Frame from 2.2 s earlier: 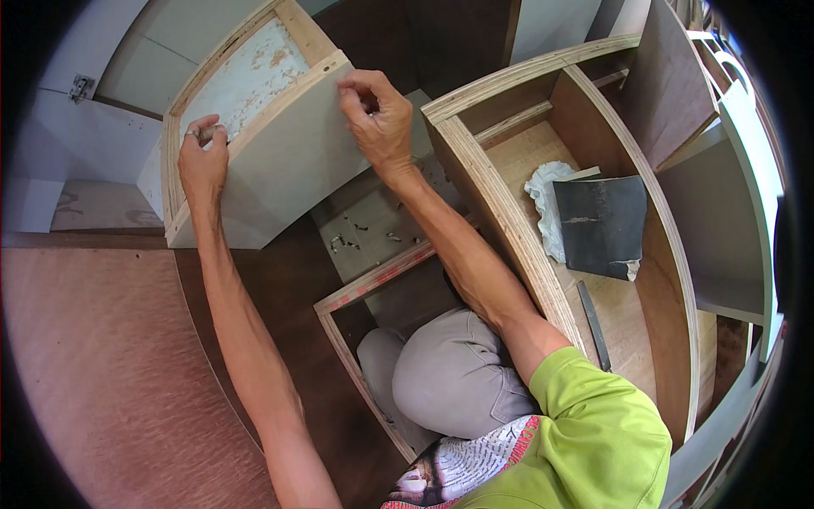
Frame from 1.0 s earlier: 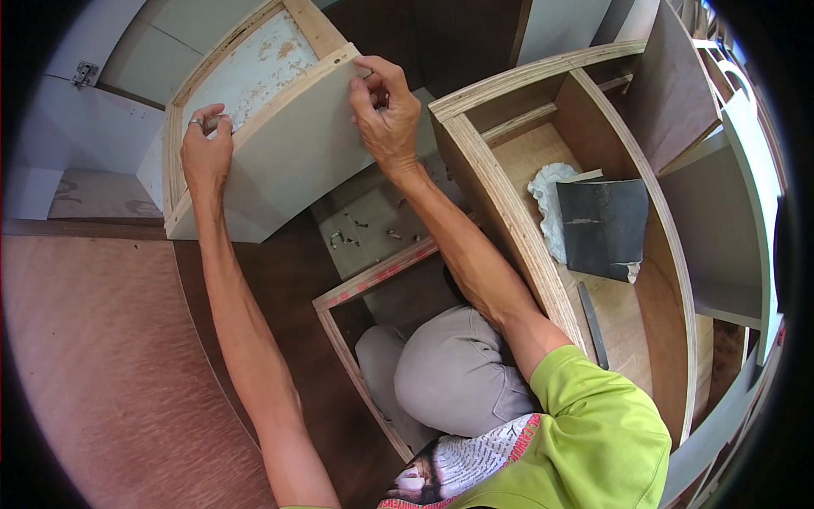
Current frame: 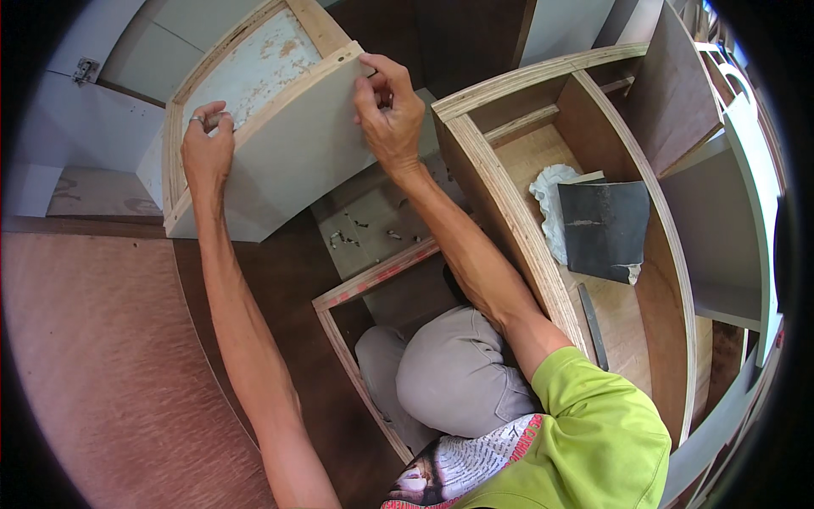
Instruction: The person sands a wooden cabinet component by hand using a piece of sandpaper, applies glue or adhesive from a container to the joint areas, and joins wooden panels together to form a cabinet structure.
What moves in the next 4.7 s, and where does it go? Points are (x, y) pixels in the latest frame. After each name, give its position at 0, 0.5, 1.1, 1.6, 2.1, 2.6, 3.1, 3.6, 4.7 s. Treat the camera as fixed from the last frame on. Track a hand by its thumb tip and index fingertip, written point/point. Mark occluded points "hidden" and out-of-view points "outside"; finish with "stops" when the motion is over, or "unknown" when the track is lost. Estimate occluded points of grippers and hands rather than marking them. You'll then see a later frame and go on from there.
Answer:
right hand: (358, 85)/(364, 62) (359, 82)/(363, 62) (365, 63)/(370, 55) (363, 70)/(369, 68) (367, 73)/(368, 59) (367, 73)/(368, 62) (364, 73)/(370, 58) (366, 64)/(372, 59) (364, 74)/(371, 66)

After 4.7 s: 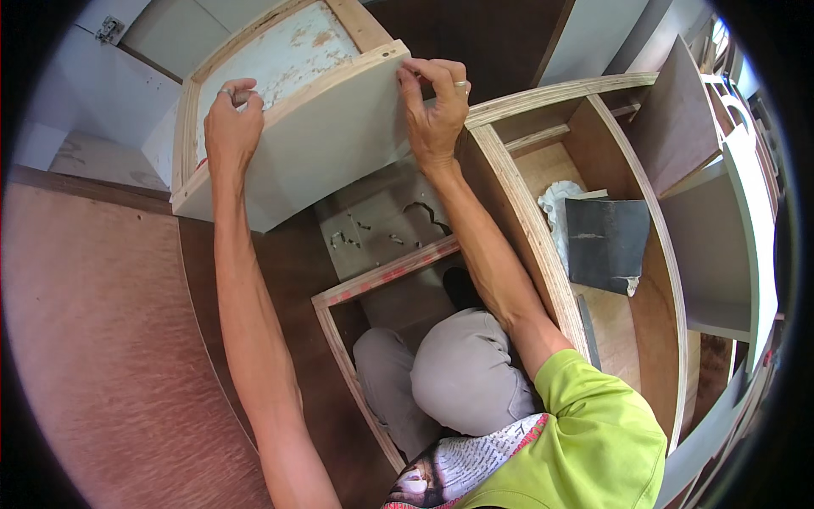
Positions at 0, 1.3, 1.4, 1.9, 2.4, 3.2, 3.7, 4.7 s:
clear plastic protective film: hidden hidden hidden (365, 106) (367, 109) (361, 125) (368, 157) (362, 143)
left hand: (252, 94)/(249, 85) (254, 93)/(249, 82) (254, 92)/(249, 81) (276, 101)/(271, 87) (373, 92)/(366, 105) (363, 130)/(366, 141) (360, 154)/(362, 166) (362, 132)/(362, 138)
right hand: (400, 74)/(408, 66) (394, 99)/(398, 97) (389, 97)/(398, 91) (380, 93)/(381, 91) (381, 118)/(384, 112) (387, 115)/(380, 131) (389, 128)/(377, 148) (412, 124)/(383, 145)

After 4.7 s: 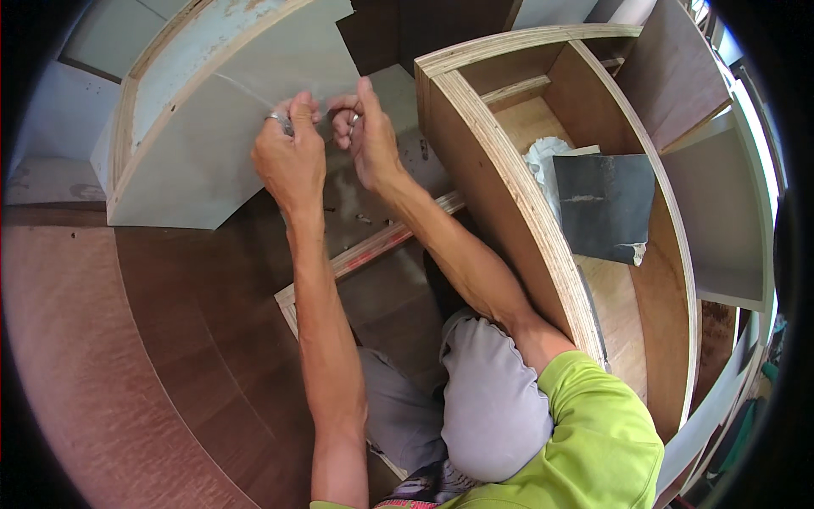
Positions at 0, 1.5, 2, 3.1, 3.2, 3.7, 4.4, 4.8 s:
clear plastic protective film: (305, 109) (310, 120) (306, 121) (301, 133) (307, 137) (299, 122) (277, 118) (245, 121)
left hand: (302, 95)/(306, 104) (338, 112)/(327, 124) (331, 117)/(324, 126) (309, 168)/(302, 177) (309, 173)/(304, 181) (320, 172)/(320, 174) (294, 179)/(290, 171) (241, 114)/(242, 121)
right hand: (364, 81)/(331, 111) (349, 116)/(330, 131) (361, 117)/(347, 130) (319, 182)/(317, 203) (319, 187)/(319, 207) (289, 85)/(301, 70) (282, 116)/(283, 112) (281, 145)/(285, 143)

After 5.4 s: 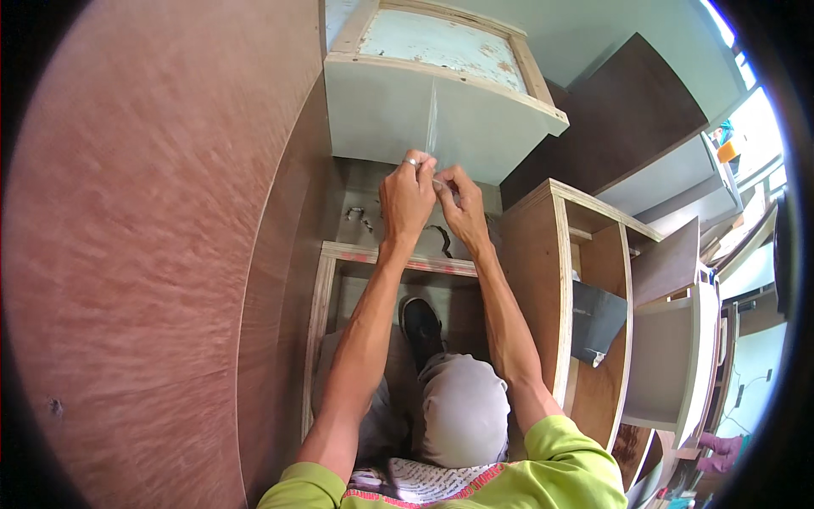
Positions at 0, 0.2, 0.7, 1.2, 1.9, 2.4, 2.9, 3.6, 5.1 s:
clear plastic protective film: (434, 146) (431, 161) (437, 195) (414, 178) (440, 202) (428, 153) (423, 150) (420, 162) (387, 158)
left hand: (431, 159)/(427, 161) (421, 171)/(419, 172) (410, 208)/(410, 209) (403, 208)/(405, 210) (416, 221)/(417, 223) (436, 153)/(418, 153) (433, 155)/(427, 168) (424, 157)/(415, 168) (397, 190)/(393, 204)
right hand: (440, 185)/(442, 183) (434, 192)/(436, 189) (441, 208)/(460, 182) (426, 198)/(427, 192) (462, 165)/(448, 175) (449, 156)/(435, 162) (441, 186)/(444, 185) (424, 179)/(426, 179) (399, 128)/(400, 119)

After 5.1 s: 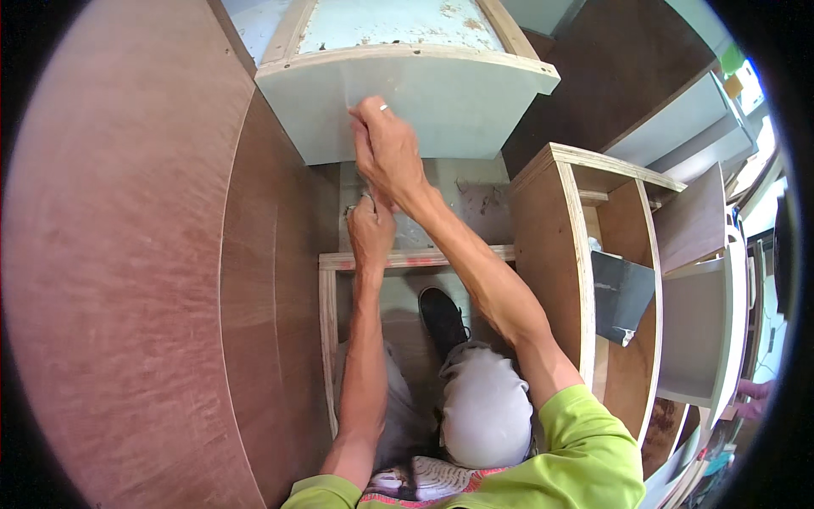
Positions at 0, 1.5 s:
left hand: (382, 189)/(383, 203) (333, 77)/(322, 88)
right hand: (364, 124)/(361, 115) (386, 197)/(382, 172)

